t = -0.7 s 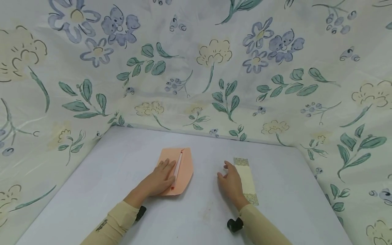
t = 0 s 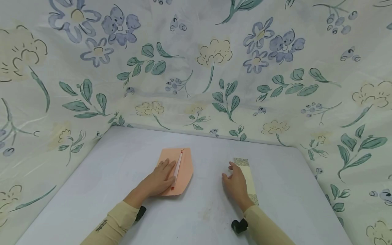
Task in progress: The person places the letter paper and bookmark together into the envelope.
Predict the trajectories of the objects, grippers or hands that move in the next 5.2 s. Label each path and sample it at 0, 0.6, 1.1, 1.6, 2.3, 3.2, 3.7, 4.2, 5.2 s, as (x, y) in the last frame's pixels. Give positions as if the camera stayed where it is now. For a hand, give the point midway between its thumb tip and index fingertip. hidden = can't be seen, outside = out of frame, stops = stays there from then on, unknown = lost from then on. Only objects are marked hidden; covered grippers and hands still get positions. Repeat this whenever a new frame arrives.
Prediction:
right hand: (216, 167) (223, 168) (229, 168) (237, 169) (238, 171) (235, 171) (234, 172) (236, 171) (237, 169)

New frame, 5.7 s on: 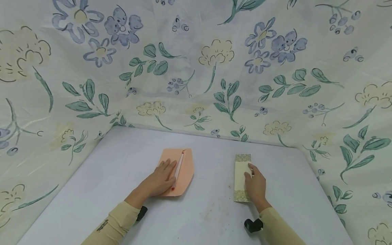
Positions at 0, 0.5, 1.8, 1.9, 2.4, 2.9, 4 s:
folded cream letter paper with patterned ends: (243, 178) (240, 176) (232, 174) (232, 174) (230, 174) (227, 174) (219, 173)
right hand: (237, 167) (234, 166) (227, 164) (226, 164) (224, 164) (221, 164) (212, 162)

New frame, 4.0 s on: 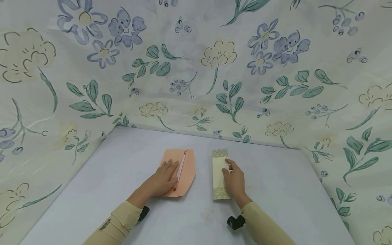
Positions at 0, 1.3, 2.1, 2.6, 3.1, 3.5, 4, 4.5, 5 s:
folded cream letter paper with patterned ends: (220, 174) (211, 173) (205, 173) (201, 173) (200, 173) (198, 173) (195, 173) stops
right hand: (214, 163) (205, 162) (199, 161) (195, 160) (193, 161) (191, 161) (189, 160) stops

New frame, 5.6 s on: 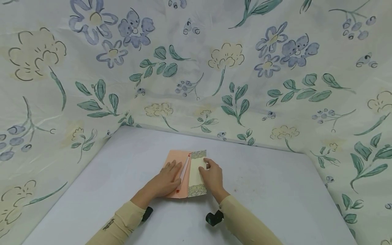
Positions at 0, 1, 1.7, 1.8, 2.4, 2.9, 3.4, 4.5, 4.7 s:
folded cream letter paper with patterned ends: (197, 174) (193, 173) (190, 174) (190, 174) (190, 174) (188, 174) (187, 173) stops
right hand: (192, 162) (189, 163) (186, 164) (185, 164) (189, 161) (185, 162) (184, 163) stops

